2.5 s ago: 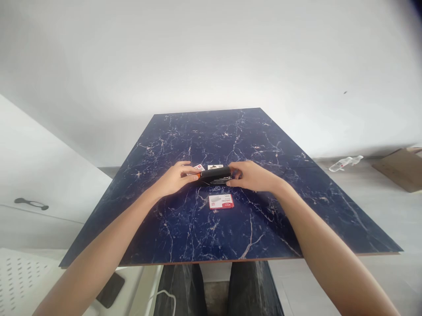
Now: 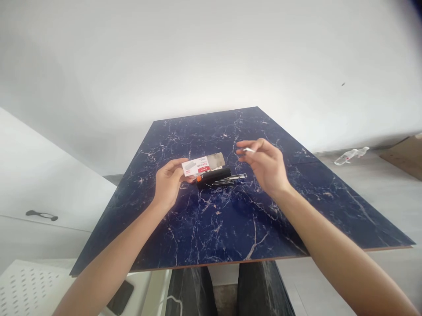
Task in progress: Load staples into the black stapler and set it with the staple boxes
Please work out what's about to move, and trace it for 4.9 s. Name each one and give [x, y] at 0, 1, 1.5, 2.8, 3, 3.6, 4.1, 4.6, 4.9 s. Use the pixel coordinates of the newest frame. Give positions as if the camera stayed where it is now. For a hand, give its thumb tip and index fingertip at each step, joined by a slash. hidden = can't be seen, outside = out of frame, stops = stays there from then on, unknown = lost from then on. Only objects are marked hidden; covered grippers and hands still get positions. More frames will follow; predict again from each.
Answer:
black stapler with orange tab: [215, 177] [215, 177] [215, 177] [216, 179] [212, 178] [224, 185] [218, 193] stops
red and white staple box: [197, 167] [220, 196] [219, 194] [219, 194] [219, 194] [231, 208] [237, 210] [236, 210] [242, 205]
red and white staple box: [175, 177] [175, 177] [175, 177] [175, 177] [175, 177] [175, 177] [177, 175] [196, 184] [204, 193]
red and white staple box: [197, 173] [197, 173] [197, 173] [197, 173] [197, 173] [197, 173] [197, 173] [199, 189] [210, 197]
strip of silver staples: [249, 151] [253, 154] [252, 163] [233, 176] hidden hidden hidden hidden hidden
left hand: [186, 168]/[188, 162] [218, 198]/[219, 189] [197, 176]/[200, 172] [202, 180]/[205, 175] [203, 185]/[205, 173] [217, 193]/[220, 177] [180, 180]/[187, 167] [196, 198]/[206, 177] [206, 207]/[211, 186]
right hand: [247, 154]/[251, 157] [250, 155]/[245, 150] [254, 164]/[256, 162] [236, 178]/[234, 179] [240, 174]/[238, 173] [234, 189]/[239, 173] [235, 216]/[241, 209] [233, 216]/[238, 210] [240, 209]/[249, 208]

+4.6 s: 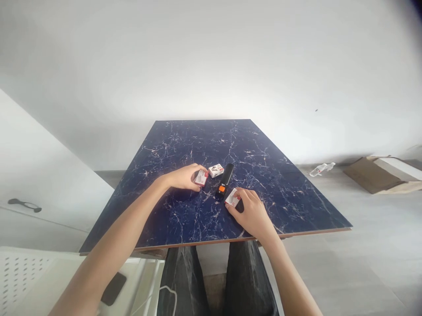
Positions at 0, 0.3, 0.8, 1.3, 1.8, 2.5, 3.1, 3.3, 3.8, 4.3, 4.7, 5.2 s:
black stapler with orange tab: [225, 180] [225, 180] [225, 180] [226, 174] [227, 177] [256, 161] [283, 148] [280, 150] [280, 150] [280, 150] [280, 150] [265, 149]
red and white staple box: [233, 198] [238, 194] [210, 181] [217, 183] [218, 182] [249, 168] [273, 153] [273, 154] [273, 154] [273, 154] [273, 154] [261, 157]
red and white staple box: [201, 176] [208, 183] [208, 189] [217, 191] [217, 192] [246, 175] [267, 162] [273, 159] [273, 159] [273, 159] [273, 159] [261, 162]
red and white staple box: [200, 183] [209, 190] hidden hidden hidden hidden hidden [274, 163] [274, 163] [274, 163] [274, 163] [262, 167]
small white box with black print: [216, 170] [216, 170] [216, 170] [216, 170] [216, 171] [244, 159] [266, 149] [266, 149] [266, 149] [266, 149] [266, 149] [253, 151]
left hand: [199, 189]/[208, 173] [208, 196]/[212, 180] [208, 195]/[211, 161] [221, 199]/[223, 171] [219, 180]/[220, 163] [245, 185]/[239, 155] [260, 166]/[258, 149] [226, 167]/[229, 159] [214, 186]/[217, 173] [208, 174]/[206, 158] [204, 172]/[207, 164] [162, 160]/[165, 157]
right hand: [230, 204]/[234, 199] [236, 198]/[243, 198] [211, 192]/[214, 185] [224, 183]/[225, 172] [222, 186]/[232, 167] [244, 175]/[254, 159] [282, 151]/[296, 141] [235, 165]/[239, 145] [210, 189]/[202, 167] [212, 184]/[208, 162] [242, 150]/[242, 138] [265, 153]/[266, 158]

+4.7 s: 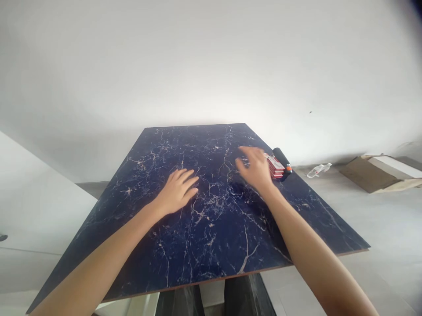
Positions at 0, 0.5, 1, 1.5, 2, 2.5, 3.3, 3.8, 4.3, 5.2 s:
black stapler with orange tab: [283, 162] [263, 158] [162, 167] [157, 172] [162, 172] [160, 170] [162, 166] stops
red and white staple box: [276, 165] [259, 166] [152, 176] [145, 175] [146, 173] [131, 174] [136, 166] [154, 176] [168, 182] [169, 179]
red and white staple box: [277, 171] [259, 172] [153, 186] [150, 185] stops
red and white staple box: [277, 176] [260, 177] [155, 189] [153, 190] stops
small white box with black print: [268, 158] [249, 160] [159, 166] [154, 167] stops
strip of silver staples: hidden hidden hidden hidden hidden hidden [173, 152] [186, 166] [183, 174] hidden
left hand: [196, 189]/[198, 178] [147, 176]/[151, 171] [145, 175]/[148, 170] [157, 182]/[147, 165] [151, 178]/[149, 175] [132, 175]/[130, 171] [132, 169]/[134, 163] [149, 176]/[152, 173] [160, 181]/[163, 177] [162, 180]/[165, 176]
right hand: [238, 161]/[237, 148] [263, 162]/[264, 167] [158, 170]/[168, 167] [167, 153]/[164, 158] [178, 159]/[169, 160] [179, 161]/[170, 159] [175, 152]/[176, 152] [188, 169]/[189, 169] [184, 174]/[184, 175] [184, 170]/[185, 173]

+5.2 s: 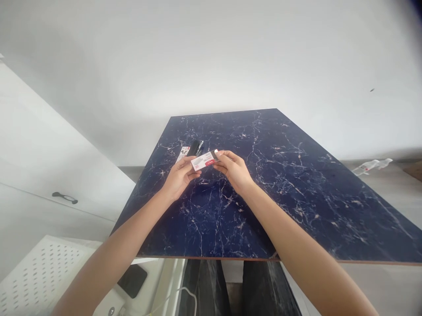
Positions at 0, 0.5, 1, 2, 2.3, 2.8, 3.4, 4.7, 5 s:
red and white staple box: [203, 161] [207, 161] [168, 161] [179, 162] [169, 156] [173, 162] [175, 165] [181, 164] [184, 165]
left hand: [194, 162]/[196, 159] [200, 167]/[202, 161] [164, 159]/[163, 160] [184, 169]/[185, 156] [172, 162]/[175, 157] [170, 165]/[176, 157] [166, 166]/[173, 162] [178, 176]/[187, 158] [188, 174]/[185, 150]
right hand: [217, 153]/[217, 156] [211, 161]/[208, 156] [198, 151]/[201, 139] [201, 156]/[195, 142] [201, 156]/[194, 144] stops

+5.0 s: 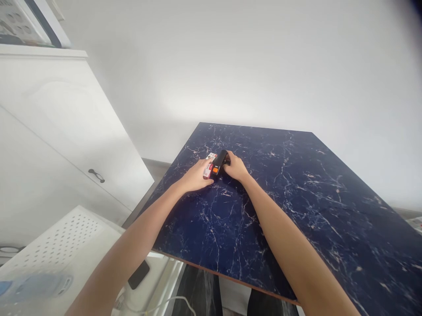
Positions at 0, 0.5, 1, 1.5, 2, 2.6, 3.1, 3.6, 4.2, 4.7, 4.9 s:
black stapler with orange tab: [220, 163] [219, 163] [219, 164] [218, 164] [220, 168] [222, 169] [230, 162] [236, 176] [306, 211] [299, 203] [299, 204]
red and white staple box: [208, 170] [206, 166] [209, 169] [208, 169] [209, 170] [203, 159] [227, 195] [227, 195] [254, 222] stops
red and white staple box: hidden hidden hidden hidden hidden hidden [224, 173] [237, 187] [254, 206] [256, 210] [257, 210]
red and white staple box: [206, 175] [206, 175] [206, 175] [206, 175] [206, 175] [206, 175] hidden hidden [260, 191] [246, 192] [246, 192]
small white box with black print: [212, 157] [212, 157] [212, 157] [210, 159] [218, 161] [220, 160] hidden hidden [294, 197] [284, 191] [284, 191]
left hand: [213, 180]/[214, 157] [205, 177]/[210, 157] [210, 179]/[213, 159] [206, 175]/[212, 162] [207, 179]/[214, 163] [203, 166]/[207, 152] [225, 180]/[232, 169] [225, 185]/[222, 169] [265, 212]/[270, 199] [257, 200]/[265, 193] [260, 200]/[267, 195]
right hand: [225, 166]/[221, 154] [224, 166]/[221, 153] [227, 165]/[219, 147] [225, 164]/[210, 155] [229, 170]/[218, 158] [231, 171]/[223, 158] [227, 150]/[222, 153] [228, 173]/[230, 173] [311, 214]/[293, 194] [294, 211]/[288, 198] [304, 212]/[298, 205]

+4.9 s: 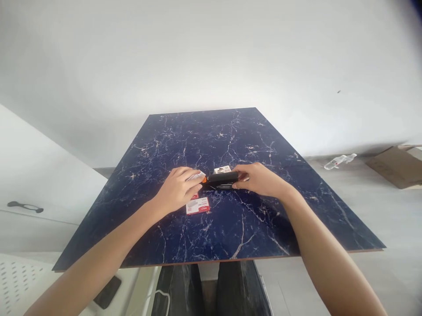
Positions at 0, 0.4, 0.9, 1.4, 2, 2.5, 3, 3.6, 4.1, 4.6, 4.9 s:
black stapler with orange tab: [221, 181] [212, 191] stops
red and white staple box: [194, 196] [186, 195] [205, 188] [194, 178] [184, 176] [192, 183] [186, 171] [203, 190] [204, 191] [178, 196] hidden
strip of silver staples: hidden hidden hidden hidden hidden [218, 175] [232, 176] hidden hidden [254, 184] [256, 182]
left hand: [199, 185]/[206, 178] [181, 201]/[184, 189] [193, 192]/[202, 178] [182, 173]/[185, 172] [167, 171]/[172, 165] [179, 174]/[184, 172] [176, 167]/[177, 164] [187, 195]/[194, 183] [190, 193]/[200, 185] [170, 185]/[177, 187] [195, 186]/[200, 175]
right hand: [236, 185]/[232, 179] [252, 167]/[250, 161] [203, 191]/[203, 176] [220, 174]/[218, 165] [212, 181]/[210, 180] [209, 186]/[206, 187] [232, 171]/[230, 170] [219, 176]/[215, 186] [215, 181]/[209, 185] [262, 185]/[252, 179] [260, 187]/[258, 177]

